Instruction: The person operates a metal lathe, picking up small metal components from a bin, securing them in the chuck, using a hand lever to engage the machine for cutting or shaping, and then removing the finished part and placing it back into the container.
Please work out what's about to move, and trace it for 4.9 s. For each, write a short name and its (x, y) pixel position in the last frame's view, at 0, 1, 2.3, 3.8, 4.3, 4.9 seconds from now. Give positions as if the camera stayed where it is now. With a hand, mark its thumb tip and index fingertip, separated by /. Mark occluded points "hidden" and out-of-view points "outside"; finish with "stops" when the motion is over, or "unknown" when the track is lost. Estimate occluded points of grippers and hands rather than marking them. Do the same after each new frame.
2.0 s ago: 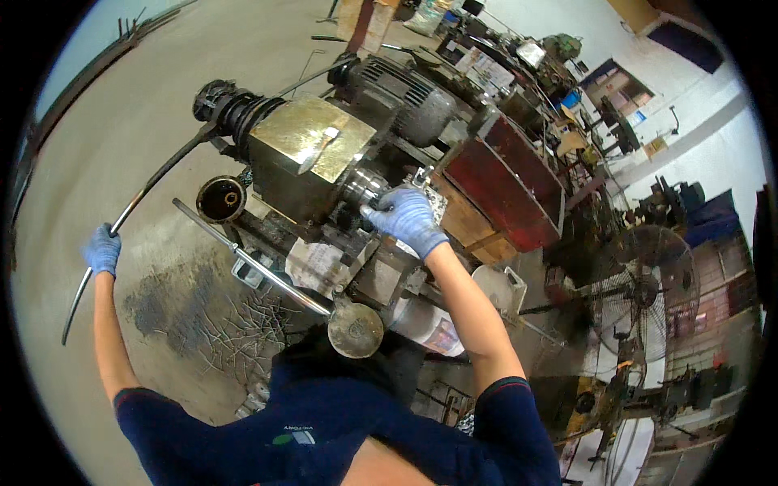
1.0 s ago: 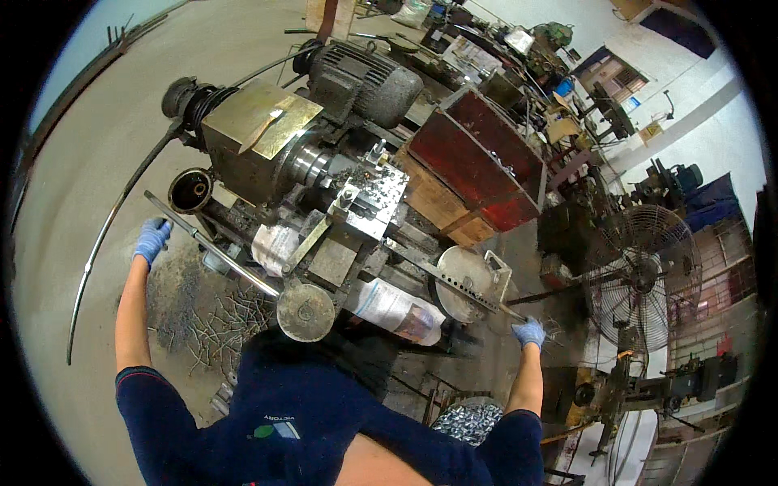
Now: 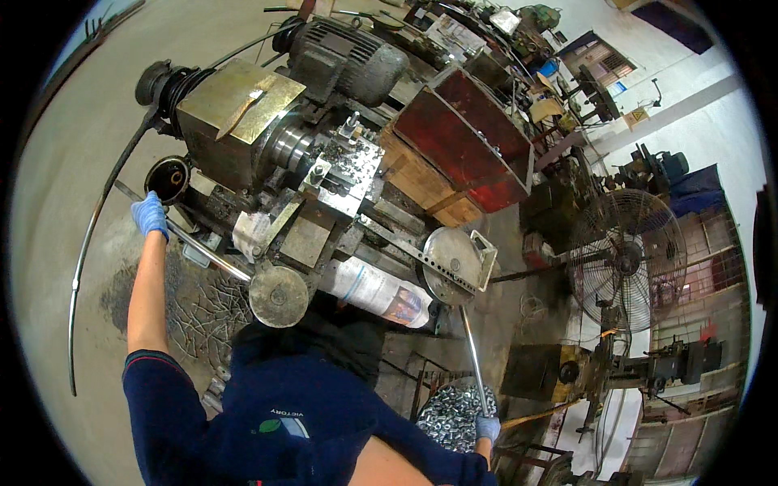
steel carriage lever on disc: (474, 360) (472, 362) (469, 361) (467, 362) (474, 356) (510, 308)
left hand: (152, 188)/(157, 202) (153, 188)/(157, 198) (152, 187)/(158, 196) (152, 188)/(156, 196) (147, 190)/(152, 196) (138, 209)/(146, 216)
right hand: (480, 415)/(487, 421) (473, 420)/(484, 425) (470, 420)/(484, 426) (466, 426)/(473, 433) (470, 364)/(476, 367) (480, 305)/(503, 301)

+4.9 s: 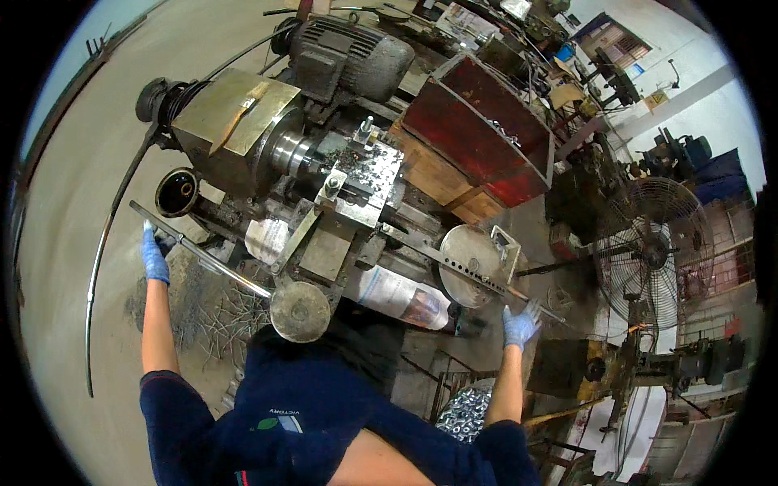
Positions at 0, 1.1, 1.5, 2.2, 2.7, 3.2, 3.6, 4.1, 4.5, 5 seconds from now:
long curved clamping lever: (101, 252) (101, 252) (124, 233) (141, 204) (126, 203) (134, 182) (128, 175) (119, 261) stops
small metal fitting: (319, 164) (319, 164) (315, 158) (416, 145) hidden hidden hidden hidden hidden hidden
small metal fitting: hidden hidden hidden hidden hidden hidden (467, 391) (491, 380) (436, 319) (370, 285)
left hand: (154, 221)/(163, 227) (156, 233)/(153, 230) (125, 244)/(119, 261) (146, 219)/(138, 224) (140, 199)/(140, 206) (136, 202)/(136, 211) (132, 190)/(124, 203) (178, 185)/(177, 169) (414, 291)/(419, 313) (379, 277)/(366, 274)
right hand: (507, 307)/(531, 302) (357, 191)/(373, 175) (292, 176)/(316, 164) (407, 143)/(432, 162) (522, 264)/(530, 261) (477, 391)/(481, 400) (459, 390)/(470, 393) (476, 377)/(491, 372) (401, 353)/(420, 327) (357, 316)/(363, 294)

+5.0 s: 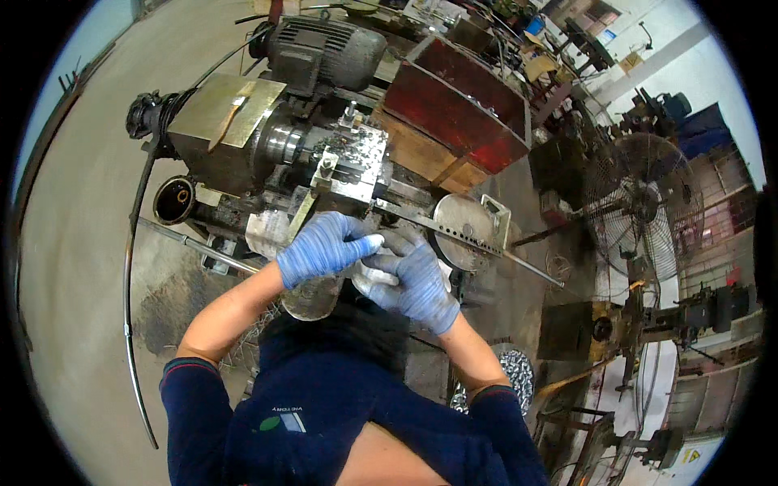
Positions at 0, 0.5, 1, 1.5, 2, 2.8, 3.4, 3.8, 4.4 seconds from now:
long curved clamping lever: (128, 273) (128, 273) (128, 283) (94, 264) (103, 265) stops
steel carriage lever on disc: (532, 269) (532, 269) (532, 269) (532, 269) (532, 269) (532, 269) (532, 269) (536, 274) (517, 327)
wooden-handled brush: (232, 117) (232, 117) (232, 117) (232, 117) (232, 117) (283, 155) (246, 132) (235, 130) (235, 130)
small metal fitting: (371, 247) (310, 150) stops
left hand: (378, 244)/(365, 245) (123, 255)/(114, 254) (138, 299)/(132, 308) (90, 281)/(90, 281) (153, 173)/(139, 151) (267, 166)/(264, 152) (236, 154)/(234, 141) (177, 156)/(175, 144) (215, 266)/(209, 261)
right hand: (362, 283)/(366, 262) (295, 172)/(320, 157) (289, 172)/(308, 155) (287, 173)/(318, 164) (349, 195)/(360, 186) (467, 277)/(470, 277) (484, 273)/(489, 273) (522, 278)/(537, 268) (511, 327)/(517, 332)

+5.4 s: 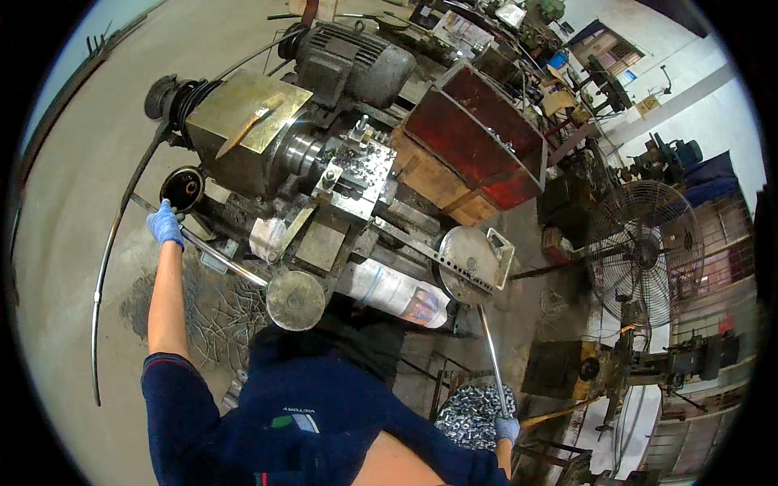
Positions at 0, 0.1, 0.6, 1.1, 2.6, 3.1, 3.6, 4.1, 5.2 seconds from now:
steel carriage lever on disc: (494, 361) (493, 359) (493, 360) (492, 361) (486, 363) (486, 364) (486, 367) (527, 322) (529, 298)
left hand: (166, 197)/(170, 207) (165, 197)/(169, 208) (166, 198)/(170, 205) (166, 198)/(169, 205) (165, 198)/(168, 204) (164, 199)/(167, 205) (165, 200)/(167, 205) (167, 202)/(171, 208) (212, 254)/(206, 254)
right hand: (499, 415)/(507, 422) (499, 415)/(506, 422) (494, 419)/(507, 423) (492, 421)/(502, 427) (486, 429)/(492, 435) (482, 431)/(490, 435) (480, 395)/(488, 402) (519, 322)/(531, 322) (284, 300)/(297, 269)

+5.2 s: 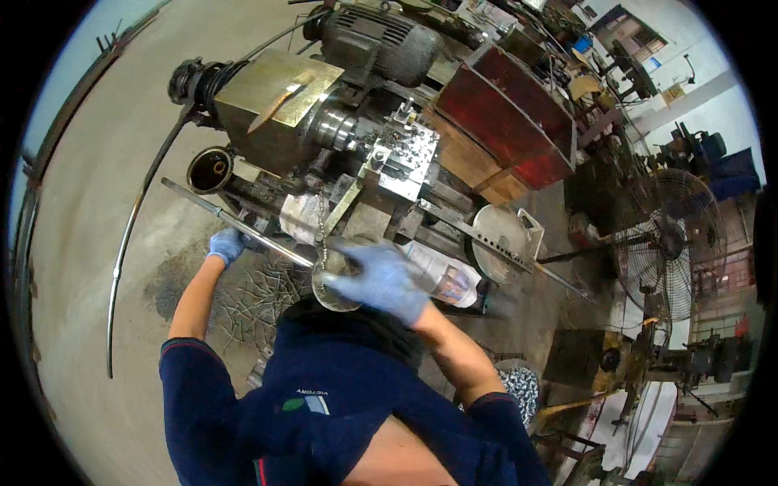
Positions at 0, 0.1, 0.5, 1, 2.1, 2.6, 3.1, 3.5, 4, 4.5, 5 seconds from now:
long curved clamping lever: (125, 237) (125, 237) (125, 237) (125, 237) (134, 228) (160, 244) (157, 207) (148, 248) stops
wooden-handled brush: (277, 104) (277, 104) (277, 104) (277, 104) (277, 104) (277, 104) (277, 104) (283, 111) (331, 174) (288, 91) (280, 101)
small metal fitting: (359, 140) (359, 140) (359, 140) (359, 140) hidden (355, 136) (513, 106) hidden hidden hidden hidden
curly metal shaving: (322, 225) (320, 227) (334, 238) (322, 241) hidden hidden hidden hidden hidden hidden hidden
left hand: (243, 237)/(237, 238) (233, 242)/(225, 244) (189, 284)/(185, 291) (203, 257)/(202, 256) (132, 232)/(128, 253) (167, 252)/(158, 266) (184, 187)/(172, 171) (286, 131)/(285, 110) (337, 175)/(335, 166) (268, 117)/(266, 97) (202, 111)/(202, 98)
right hand: (330, 282)/(341, 251) (298, 295)/(311, 262) (325, 309)/(329, 279) (311, 277)/(323, 243) (328, 156)/(353, 147) (333, 154)/(362, 148) (497, 111)/(516, 110) (471, 211)/(487, 195) (487, 274)/(496, 266) (534, 330)/(534, 335) (505, 371)/(509, 378)

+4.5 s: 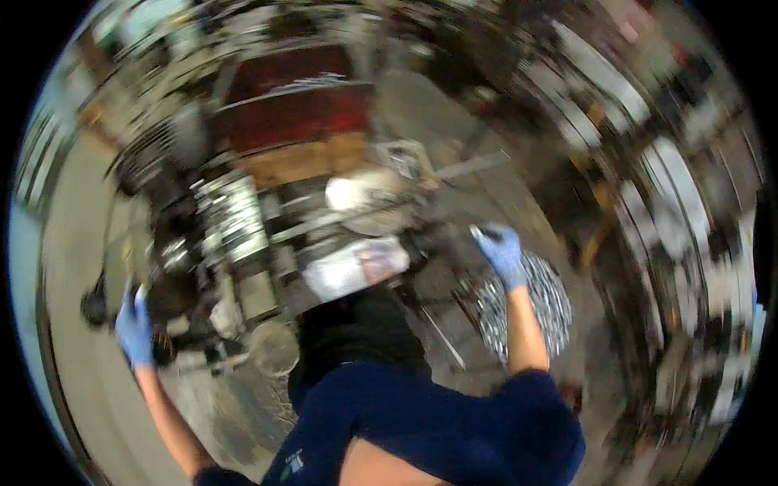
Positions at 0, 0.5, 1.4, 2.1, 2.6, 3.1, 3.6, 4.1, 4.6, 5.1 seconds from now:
shiny sliding tool block: (232, 219) (232, 219) (232, 219) (232, 219) (232, 219) (232, 219) (232, 219) (232, 219) (232, 219) (260, 214)
small metal fitting: hidden hidden (489, 274) (326, 281) (275, 292) (209, 239) stops
left hand: (137, 295)/(127, 283) (107, 330)/(101, 320) (125, 343)/(120, 337) (326, 286)/(313, 285) (248, 287)/(260, 298) (153, 426)/(160, 431) (173, 425)/(176, 432) (157, 454)/(156, 454) (182, 393)/(177, 393) (209, 368)/(207, 371)
right hand: (473, 233)/(481, 235) (499, 276)/(510, 277) (491, 269)/(502, 269) (330, 329)/(317, 300) (271, 323)/(267, 306) (200, 270)/(212, 244) (198, 272)/(201, 249) (199, 277)/(210, 248) (227, 245)/(234, 229) (436, 183)/(442, 169)

